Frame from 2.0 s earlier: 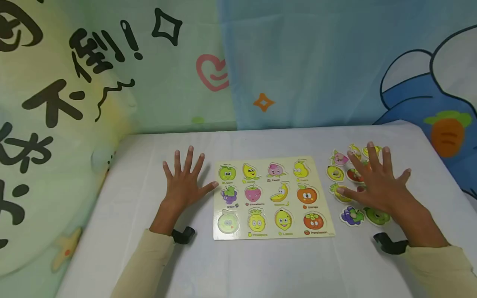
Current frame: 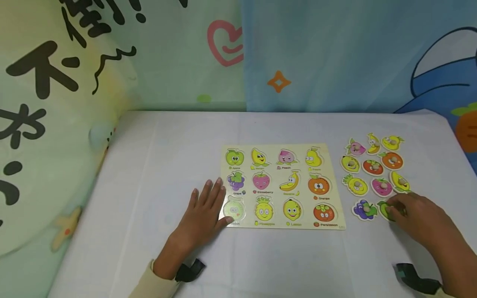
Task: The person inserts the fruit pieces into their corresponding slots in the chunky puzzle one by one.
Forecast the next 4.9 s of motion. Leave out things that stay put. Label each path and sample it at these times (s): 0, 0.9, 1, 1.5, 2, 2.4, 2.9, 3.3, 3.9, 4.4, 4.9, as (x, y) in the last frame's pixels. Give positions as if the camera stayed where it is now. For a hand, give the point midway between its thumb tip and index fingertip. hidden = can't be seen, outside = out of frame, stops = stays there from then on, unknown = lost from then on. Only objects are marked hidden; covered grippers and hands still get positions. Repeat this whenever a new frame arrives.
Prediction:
green apple puzzle piece: (388, 210) (360, 189) (355, 186) (324, 170) (282, 152) (262, 148) (245, 152) (241, 154) (235, 155) stops
right hand: (394, 208) (366, 187) (361, 185) (332, 167) (292, 151) (273, 147) (255, 151) (252, 153) (246, 153) stops

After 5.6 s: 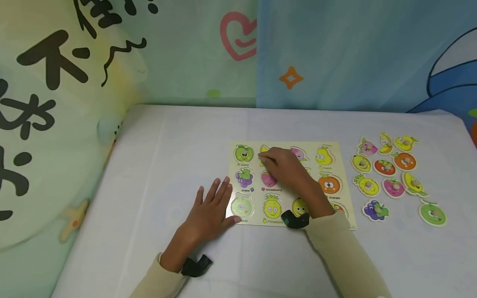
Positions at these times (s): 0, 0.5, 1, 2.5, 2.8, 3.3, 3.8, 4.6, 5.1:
yellow mango puzzle piece: (413, 184) (413, 184) (413, 184) (413, 184) (413, 184) (411, 184) (406, 181) (398, 166) (389, 160)
right hand: (268, 157) (279, 159) (302, 155) (421, 167) (424, 173) (420, 181) (415, 179) (407, 165) (395, 159)

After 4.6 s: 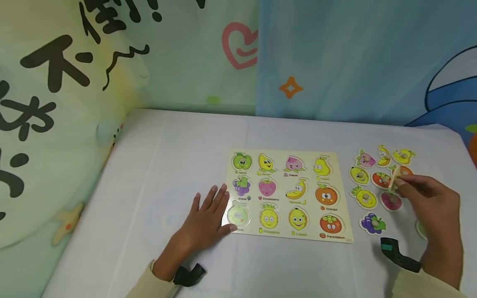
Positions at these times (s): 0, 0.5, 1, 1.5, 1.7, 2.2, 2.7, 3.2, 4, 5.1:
yellow mango puzzle piece: (394, 178) (385, 172) (371, 164) (360, 155) (352, 154) (318, 158) (287, 163) (274, 163) (266, 161) (266, 162)
right hand: (403, 177) (391, 171) (380, 164) (367, 156) (360, 154) (326, 156) (296, 162) (283, 164) (275, 162) (274, 161)

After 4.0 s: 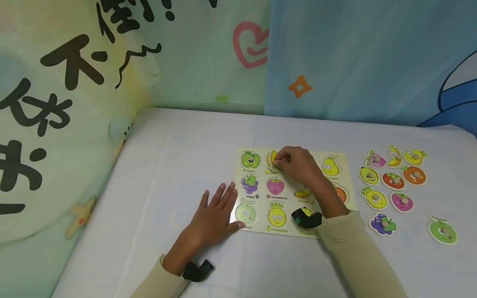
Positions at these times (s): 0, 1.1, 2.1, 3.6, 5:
pink peach puzzle piece: (376, 160) (376, 160) (376, 160) (374, 157) (330, 154)
right hand: (283, 161) (282, 160) (322, 151) (381, 153) (340, 152)

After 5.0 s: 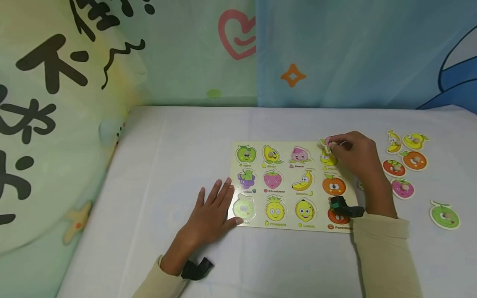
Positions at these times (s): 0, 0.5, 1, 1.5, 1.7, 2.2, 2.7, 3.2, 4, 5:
pink peach puzzle piece: (327, 145) (304, 152) (301, 151) stops
right hand: (337, 142) (312, 150) (310, 150) (307, 153) (307, 154) (308, 154) (313, 153) (324, 149) (351, 142) (381, 138)

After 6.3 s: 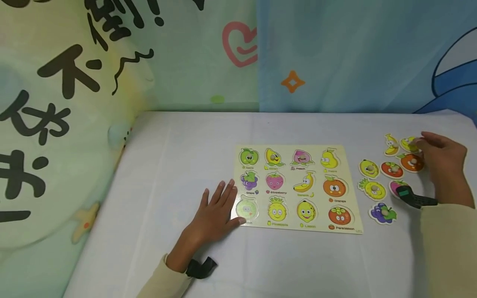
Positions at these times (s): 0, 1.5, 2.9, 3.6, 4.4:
yellow pear puzzle piece: (410, 144) (400, 138) (337, 156) (330, 157) (330, 157)
right hand: (426, 136) (408, 139) (344, 156) (337, 158) (338, 156)

